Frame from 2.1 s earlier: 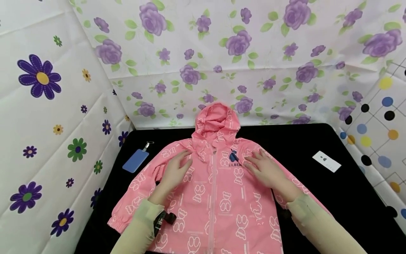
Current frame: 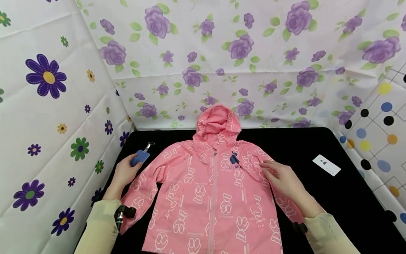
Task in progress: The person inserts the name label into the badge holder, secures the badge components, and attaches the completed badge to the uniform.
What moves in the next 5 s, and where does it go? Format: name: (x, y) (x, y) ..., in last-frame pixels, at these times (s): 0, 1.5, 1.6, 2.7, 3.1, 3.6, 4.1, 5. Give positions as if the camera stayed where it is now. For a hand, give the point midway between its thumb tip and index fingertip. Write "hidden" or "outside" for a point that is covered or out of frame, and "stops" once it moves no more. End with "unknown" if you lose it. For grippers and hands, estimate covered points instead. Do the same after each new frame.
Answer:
blue badge holder: (139, 159) (140, 159) (140, 159) (139, 157) (138, 157) (136, 155) (136, 152) (161, 150)
metal badge clip with clear strap: (148, 146) (148, 146) (148, 146) (149, 147) (150, 147) (148, 147) (150, 143) (178, 139)
left hand: (138, 157) (139, 159) (139, 159) (137, 157) (135, 157) (133, 155) (134, 151) (159, 150)

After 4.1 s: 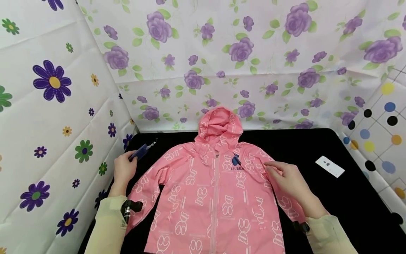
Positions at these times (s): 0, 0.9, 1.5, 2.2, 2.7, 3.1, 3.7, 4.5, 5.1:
blue badge holder: (139, 154) (163, 152) (191, 153) (214, 156) (216, 159) (217, 162) stops
metal badge clip with clear strap: (152, 145) (179, 141) (211, 145) (233, 147) (236, 151) (238, 156) (243, 162) (242, 166) (241, 166)
left hand: (136, 153) (161, 152) (188, 153) (210, 155) (213, 157) (215, 159) (218, 162) (215, 159) (213, 159)
right hand: (261, 165) (263, 161) (258, 160) (252, 157) (254, 156) (249, 156) (242, 157) (238, 164) (240, 163)

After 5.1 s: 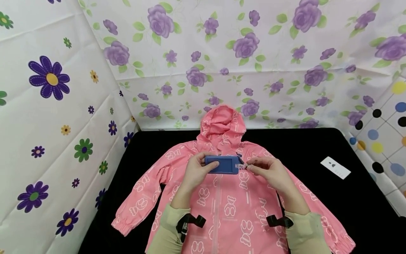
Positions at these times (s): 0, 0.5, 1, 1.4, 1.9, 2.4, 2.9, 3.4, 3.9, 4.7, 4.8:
blue badge holder: (222, 164) (222, 164) (223, 165) (224, 163) (223, 164) (225, 164) (231, 164) (236, 166) stops
left hand: (215, 159) (214, 158) (213, 159) (212, 158) (212, 158) (213, 159) (214, 158) (216, 158) (228, 158) (234, 157) (234, 157)
right hand: (244, 164) (242, 164) (244, 165) (246, 161) (244, 162) (246, 163) (249, 158) (251, 157) (252, 157) (247, 159) (247, 160)

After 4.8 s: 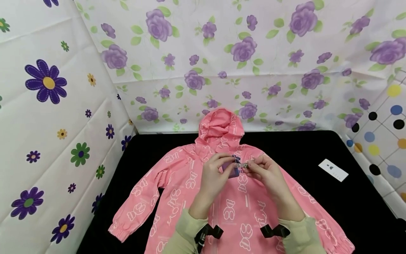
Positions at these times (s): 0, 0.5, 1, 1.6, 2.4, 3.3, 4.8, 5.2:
blue badge holder: (234, 168) (232, 163) (231, 159) (229, 157) (228, 169) (233, 175) (231, 162) (229, 162)
left hand: (232, 160) (234, 162) (234, 163) (233, 163) (230, 168) (234, 170) (229, 168) (228, 168)

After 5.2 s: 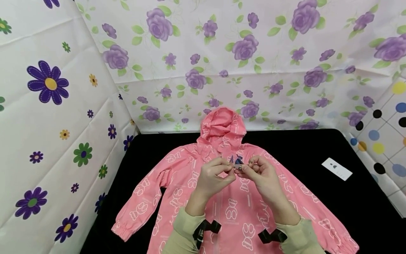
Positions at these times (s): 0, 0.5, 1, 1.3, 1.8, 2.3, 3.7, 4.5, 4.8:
blue badge holder: (231, 162) (231, 162) (231, 162) (231, 162) (232, 161) (235, 164) (240, 160) stops
metal badge clip with clear strap: (239, 167) (238, 168) (238, 168) (238, 167) (239, 167) (243, 164) (249, 160) stops
left hand: (229, 168) (228, 168) (228, 168) (228, 168) (228, 168) (227, 161) (226, 154) (237, 163) (237, 163)
right hand: (241, 165) (240, 165) (240, 165) (240, 165) (242, 165) (246, 162) (252, 158) stops

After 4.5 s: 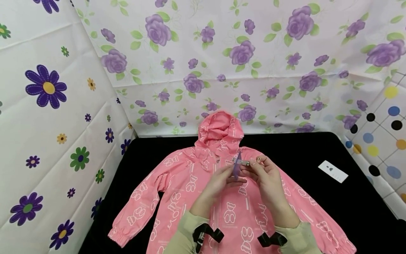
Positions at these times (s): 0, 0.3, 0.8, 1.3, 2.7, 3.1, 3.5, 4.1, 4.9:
blue badge holder: (237, 166) (236, 165) (235, 165) (236, 165) (232, 163) (230, 164) (229, 164) (225, 164) (222, 162)
left hand: (235, 165) (235, 166) (231, 165) (232, 166) (222, 160) (222, 159) (221, 160) (219, 160) (216, 158)

